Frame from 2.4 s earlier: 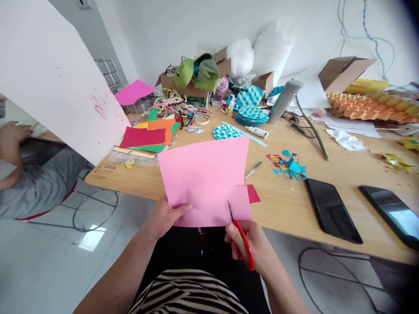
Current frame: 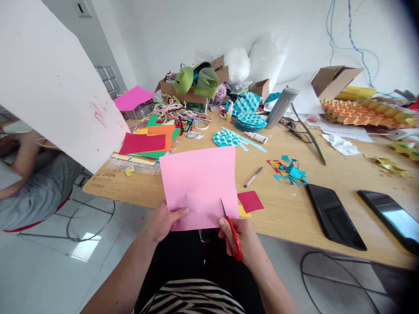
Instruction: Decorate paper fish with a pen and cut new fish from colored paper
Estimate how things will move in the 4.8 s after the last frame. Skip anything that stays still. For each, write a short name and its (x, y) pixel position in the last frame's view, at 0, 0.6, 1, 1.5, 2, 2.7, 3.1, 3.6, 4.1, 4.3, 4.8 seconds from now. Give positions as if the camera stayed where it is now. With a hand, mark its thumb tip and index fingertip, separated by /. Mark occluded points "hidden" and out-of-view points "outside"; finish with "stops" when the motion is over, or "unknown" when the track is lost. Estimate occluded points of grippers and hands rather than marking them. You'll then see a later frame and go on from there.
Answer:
red-handled scissors: (231, 230) (232, 232) (233, 233) (234, 232) (233, 230) (234, 232) (235, 230) (236, 231) (236, 231) (236, 230) (230, 221)
large light pink paper sheet: (199, 188) (199, 188) (197, 188) (201, 191) (201, 192) (201, 191) (202, 191) (202, 191) (204, 195) (204, 195) (198, 191)
left hand: (190, 209)/(189, 196) (190, 209)/(189, 196) (190, 209)/(188, 196) (192, 212)/(190, 197) (193, 213)/(191, 197) (193, 212)/(190, 197) (193, 213)/(192, 196) (194, 213)/(192, 198) (195, 216)/(195, 201) (195, 216)/(194, 200) (193, 211)/(191, 197)
right hand: (215, 216)/(221, 239) (215, 217)/(221, 239) (215, 219)/(221, 240) (217, 217)/(222, 239) (217, 215)/(223, 239) (217, 215)/(222, 240) (218, 217)/(226, 240) (220, 220)/(226, 245) (219, 216)/(226, 238) (219, 215)/(227, 238) (213, 209)/(225, 229)

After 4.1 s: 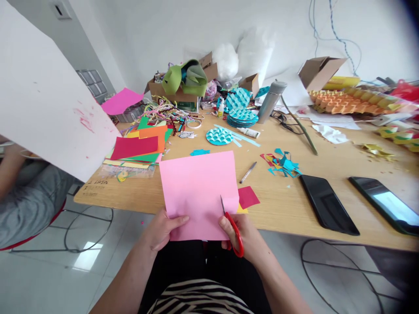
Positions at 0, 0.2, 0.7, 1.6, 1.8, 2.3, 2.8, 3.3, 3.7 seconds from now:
red-handled scissors: (232, 229) (232, 228) (227, 219) (241, 183) (226, 175) (226, 167) (247, 183) (247, 178) (221, 184)
large light pink paper sheet: (199, 195) (199, 195) (193, 191) (175, 178) (173, 173) (172, 169) (149, 170) (145, 182) (185, 188)
small pink paper strip: hidden hidden hidden hidden hidden (212, 188) (247, 199) (252, 203) (252, 203)
left hand: (191, 218)/(190, 202) (191, 217)/(190, 201) (189, 213)/(187, 198) (172, 198)/(170, 187) (169, 197)/(167, 186) (164, 181)/(163, 177) (147, 183)/(145, 177) (146, 195)/(147, 193) (175, 196)/(181, 195)
right hand: (215, 216)/(224, 237) (214, 215)/(224, 236) (209, 209)/(222, 228) (220, 180)/(229, 188) (207, 178)/(210, 174) (211, 175)/(219, 172) (247, 183)/(243, 185) (236, 175)/(238, 175) (201, 182)/(213, 189)

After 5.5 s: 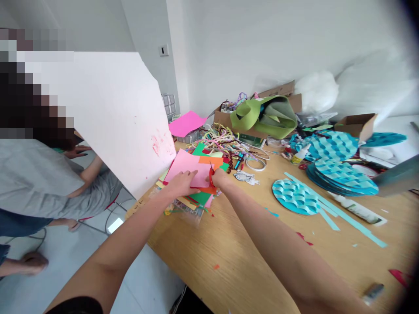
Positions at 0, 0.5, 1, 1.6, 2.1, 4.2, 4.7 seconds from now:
red-handled scissors: hidden (210, 161) (194, 172) (192, 173) (239, 190) hidden hidden
large light pink paper sheet: (189, 169) (181, 159) (180, 150) (179, 136) (183, 166) (192, 178) (192, 178)
red paper sheet: hidden (190, 164) (182, 159) (171, 153) (200, 169) hidden hidden
L-shaped yellow paper sheet: hidden (194, 172) (194, 172) (183, 170) (211, 183) (220, 251) (216, 252)
left hand: (199, 192)/(197, 170) (185, 168)/(183, 175) unknown

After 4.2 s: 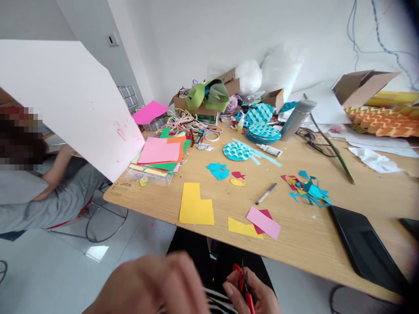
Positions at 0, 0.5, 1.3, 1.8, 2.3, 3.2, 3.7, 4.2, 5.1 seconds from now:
red-handled scissors: hidden hidden (265, 243) (274, 240) (263, 241) (246, 244) (277, 223) (256, 164) (240, 262)
L-shaped yellow paper sheet: (195, 207) (192, 208) (218, 211) (223, 219) (222, 242) (203, 209) (189, 176) (195, 150) (184, 177)
small yellow paper strip: (244, 229) (244, 229) (244, 229) (244, 229) (244, 229) (244, 229) (244, 229) (244, 229) (240, 240)

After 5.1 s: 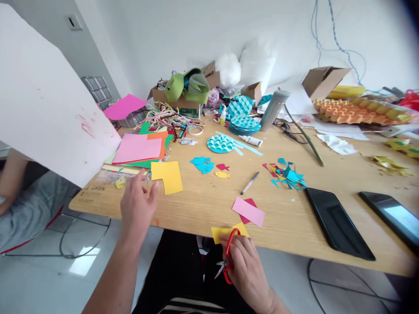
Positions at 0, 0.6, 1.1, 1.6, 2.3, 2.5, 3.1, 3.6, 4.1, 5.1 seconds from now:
red-handled scissors: (228, 256) (224, 267) (237, 158) (225, 164) (217, 175) stops
small yellow paper strip: (228, 233) (213, 240) (205, 153) (209, 155) (198, 150) (197, 150) (199, 152) stops
left hand: (159, 184)/(150, 173) (212, 239)/(211, 237) (207, 155)/(202, 155) (210, 156)/(208, 159) (200, 150)/(197, 154) (199, 151)/(197, 154) (202, 152)/(199, 157) stops
right hand: (232, 249)/(220, 249) (219, 271)/(205, 270) (224, 148)/(220, 159) (210, 159)/(213, 167) (205, 164)/(209, 182) (203, 166)/(209, 184) (201, 168)/(210, 184) stops

